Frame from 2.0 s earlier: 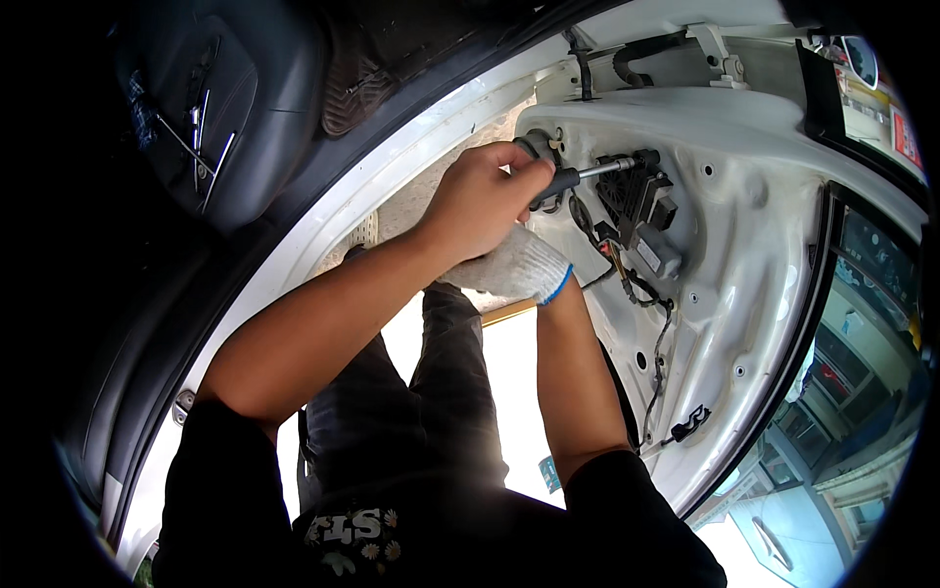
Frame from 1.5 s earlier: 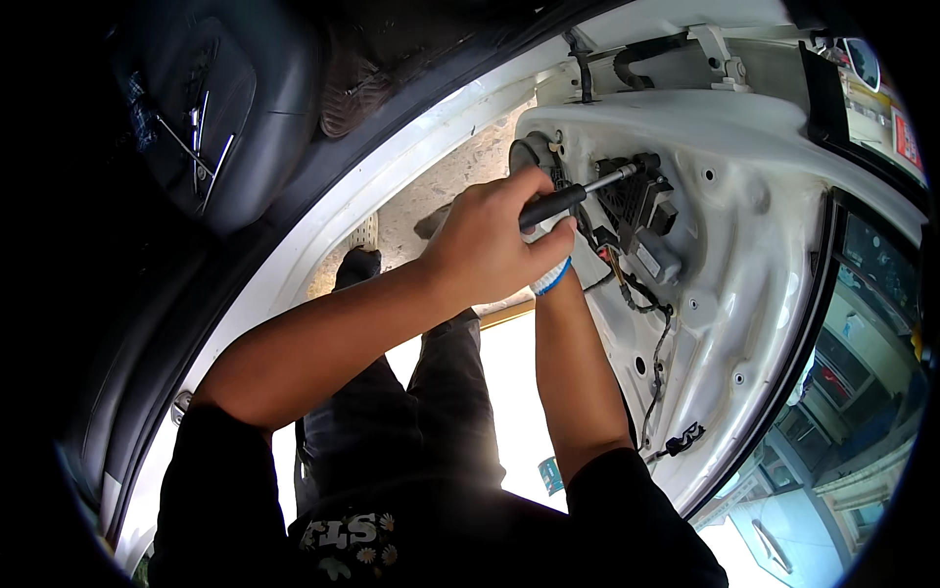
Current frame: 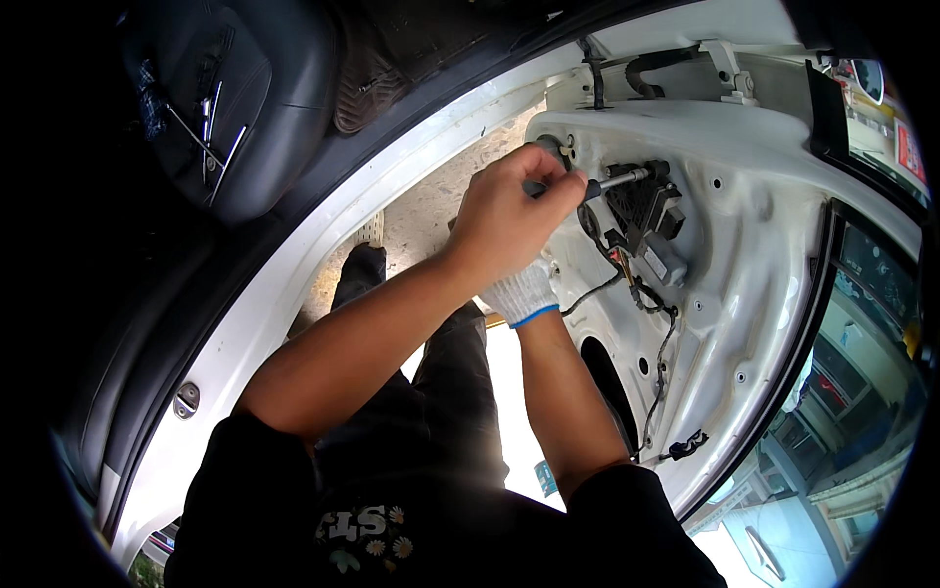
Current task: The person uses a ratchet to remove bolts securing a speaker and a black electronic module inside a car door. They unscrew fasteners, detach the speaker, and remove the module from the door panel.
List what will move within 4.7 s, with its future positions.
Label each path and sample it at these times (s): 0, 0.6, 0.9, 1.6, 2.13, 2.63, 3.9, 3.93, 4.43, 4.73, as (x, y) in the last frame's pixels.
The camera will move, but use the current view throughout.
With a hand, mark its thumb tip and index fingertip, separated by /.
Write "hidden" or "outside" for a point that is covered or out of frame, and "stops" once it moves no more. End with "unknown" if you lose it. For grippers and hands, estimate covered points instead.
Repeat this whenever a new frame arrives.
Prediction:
ratchet with black-grip extension driver: (555, 188) (557, 211) (519, 191) (567, 215) (502, 246) (547, 281) (531, 264) (530, 265) (547, 243) (533, 248)
left hand: (557, 161)/(556, 172) (571, 203)/(559, 191) (520, 136)/(536, 160) (580, 202)/(562, 190) (509, 256)/(510, 246) (553, 286)/(553, 275) (533, 291)/(530, 262) (533, 291)/(530, 259) (550, 280)/(569, 244) (546, 277)/(566, 236)
right hand: (468, 253)/(479, 251) (470, 246)/(475, 240) (485, 301)/(494, 296) (483, 257)/(487, 253) (573, 245)/(569, 226) (611, 247)/(610, 229) (602, 240)/(590, 223) (604, 240)/(590, 223) (549, 284)/(553, 275) (485, 337)/(491, 327)

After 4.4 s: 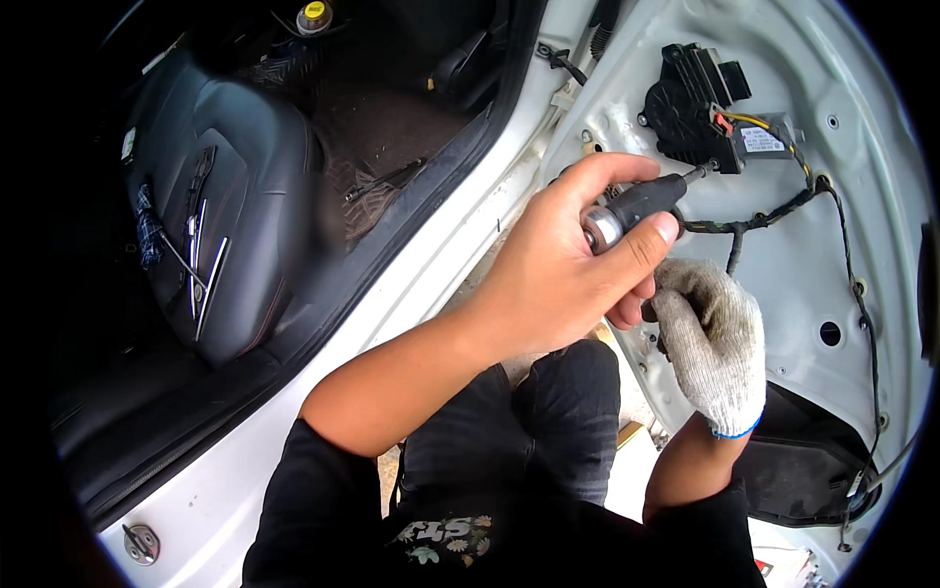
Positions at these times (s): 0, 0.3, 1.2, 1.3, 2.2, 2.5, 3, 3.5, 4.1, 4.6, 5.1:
ratchet with black-grip extension driver: (629, 210) (614, 205) (603, 199) (601, 198) (627, 245) (653, 222) (644, 205) (646, 208) (632, 198) (615, 203) (596, 193)
left hand: (668, 222)/(656, 182) (660, 223)/(645, 172) (627, 168)/(621, 174) (619, 163)/(622, 181) (613, 170)/(644, 173) (690, 232)/(686, 218) (686, 204)/(681, 191) (691, 212)/(685, 185) (642, 182)/(649, 169) (606, 167)/(635, 167) (625, 249)/(652, 195)
right hand: (664, 292)/(661, 278) (610, 416)/(614, 385) (602, 326)/(612, 283) (583, 322)/(597, 265) (662, 347)/(694, 308) (586, 334)/(579, 300) (565, 332)/(556, 309) (583, 339)/(582, 300) (580, 343)/(607, 304) (592, 336)/(626, 289) (495, 259)/(505, 233)

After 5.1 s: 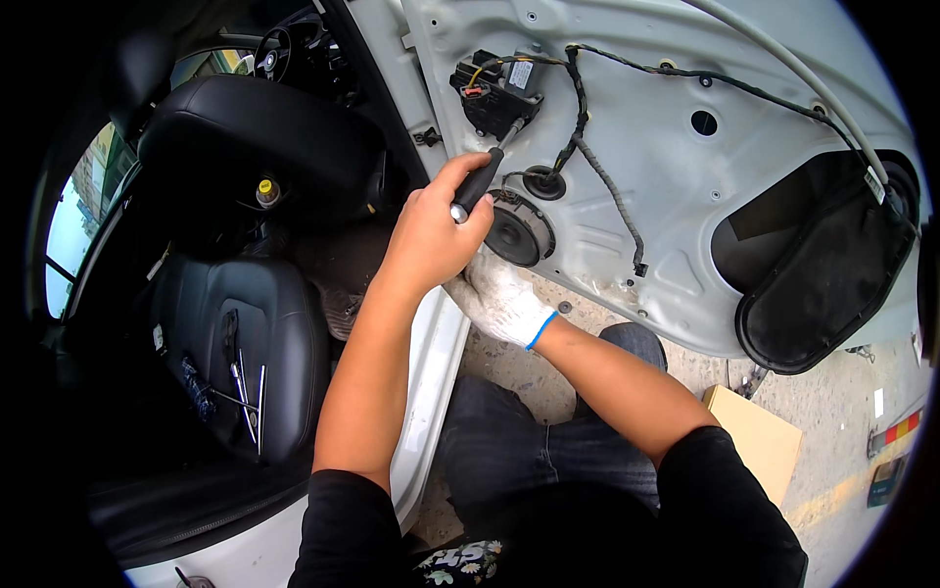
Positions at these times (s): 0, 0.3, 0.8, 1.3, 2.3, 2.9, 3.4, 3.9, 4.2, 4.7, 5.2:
ratchet with black-grip extension driver: (472, 191) (456, 169) (475, 178) (448, 190) (512, 167) (513, 168) (479, 164) (442, 181) (477, 167) (484, 179) (497, 152)
left hand: (491, 202)/(486, 161) (482, 200)/(496, 152) (481, 175)/(485, 168) (447, 163)/(457, 168) (506, 183)/(487, 161) (516, 170)/(499, 154) (477, 158)/(479, 158) (434, 142)/(462, 165) (484, 194)/(473, 152) (440, 143)/(491, 158) (505, 142)/(483, 145)
right hand: (449, 282)/(453, 266) (410, 251)/(423, 239) (479, 299)/(501, 291) (463, 299)/(484, 288) (451, 238)/(426, 233) (419, 283)/(437, 275) (472, 299)/(478, 279) (514, 332)/(517, 315) (518, 345)/(521, 330) (535, 260)/(529, 237) (446, 232)/(457, 232)

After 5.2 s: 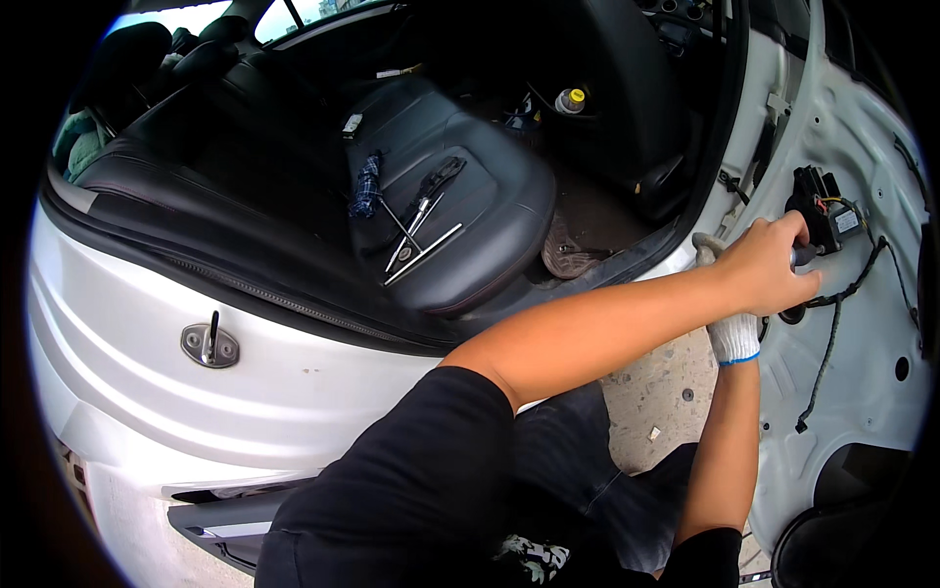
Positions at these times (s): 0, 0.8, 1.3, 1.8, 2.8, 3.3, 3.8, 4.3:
ratchet with black-grip extension driver: (795, 257) (765, 260) (802, 277) (778, 263) (781, 255) (782, 251) (758, 235) (767, 252)
left hand: (817, 263)/(796, 246) (780, 242)/(779, 249) (795, 284)/(788, 262) (785, 238)/(783, 251) (791, 219)/(782, 239) (788, 212)/(789, 236) (767, 212)/(771, 234) (786, 247)/(779, 243)
right hand: (707, 271)/(710, 277) (743, 349)/(738, 336) (677, 281)/(673, 255) (774, 406)/(757, 340) (710, 313)/(708, 302) (763, 337)/(748, 324) (731, 332)/(715, 323) (682, 305)/(680, 297)

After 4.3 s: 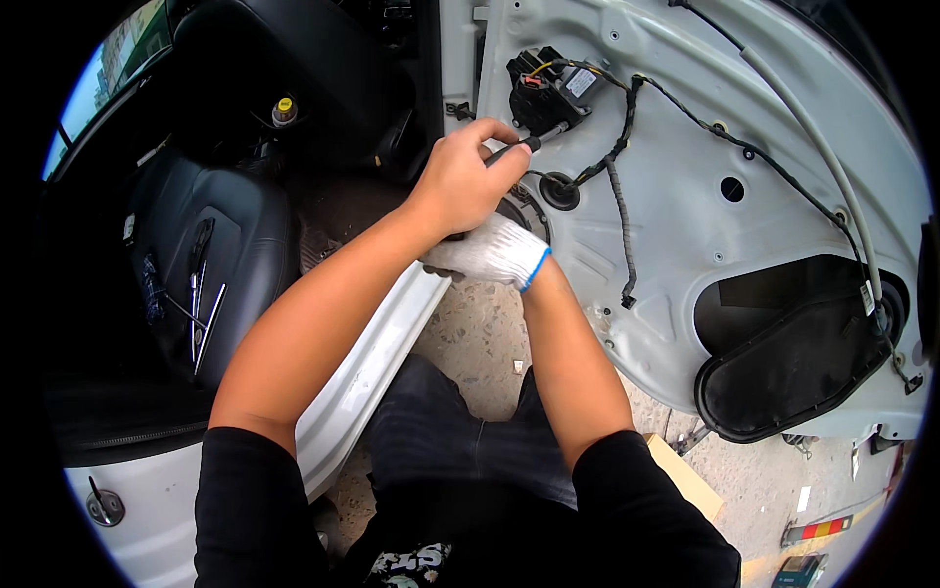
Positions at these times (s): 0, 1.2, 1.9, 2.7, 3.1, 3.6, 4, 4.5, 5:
ratchet with black-grip extension driver: (501, 156) (528, 154) (531, 150) (539, 145) (519, 159) (525, 141) (541, 146) (514, 162) (503, 161)
left hand: (513, 140)/(511, 140) (529, 182)/(522, 158) (532, 175)/(520, 152) (533, 170)/(529, 137) (517, 112)/(532, 140) (536, 142)/(524, 144) (557, 157)/(542, 140) (531, 131)/(532, 143) (519, 117)/(524, 142)
right hand: (432, 251)/(435, 243) (420, 198)/(427, 159) (515, 330)/(510, 314) (401, 178)/(406, 176) (523, 268)/(523, 257) (429, 213)/(435, 210) (442, 206)/(448, 195) (490, 231)/(498, 216) (504, 239)/(517, 238)

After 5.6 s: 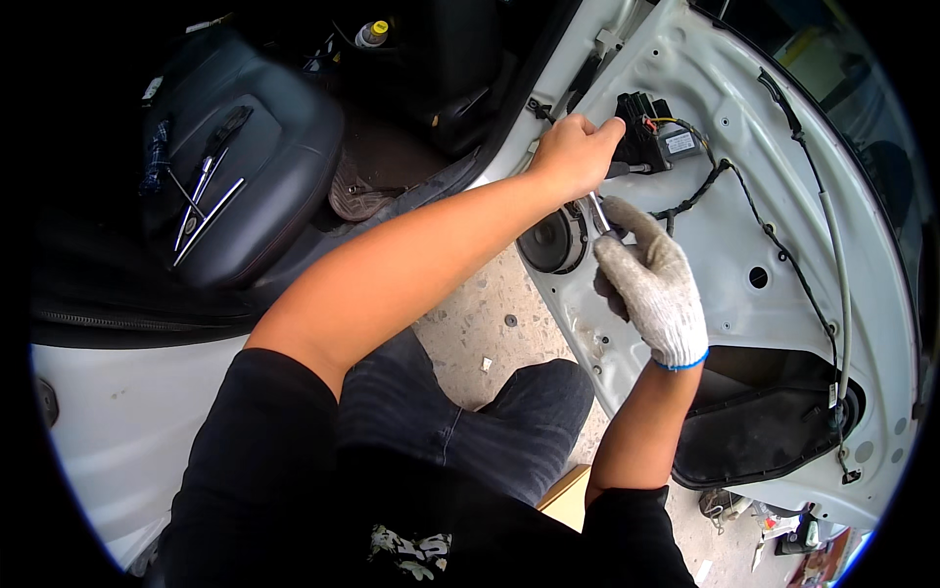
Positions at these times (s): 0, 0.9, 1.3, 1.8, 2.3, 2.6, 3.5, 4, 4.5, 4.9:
ratchet with black-grip extension driver: (599, 179) (588, 182) (611, 192) (604, 189) (581, 162) (558, 153) (606, 194) (596, 193) (610, 192) (612, 198)
left hand: (630, 132)/(609, 152) (602, 107)/(606, 128) (614, 106)/(624, 132) (615, 127)/(615, 152) (561, 65)/(574, 81) (568, 80)/(570, 87) (622, 172)/(619, 198) (619, 184)/(609, 206) (602, 167)/(621, 199) (624, 179)/(621, 194)
right hand: (604, 238)/(611, 216) (560, 251)/(569, 243) (572, 257)/(576, 258) (564, 246)/(578, 224) (575, 244)/(575, 246) (542, 233)/(546, 233) (604, 263)/(604, 252) (576, 266)/(586, 247) (649, 231)/(657, 212) (589, 261)/(594, 260)

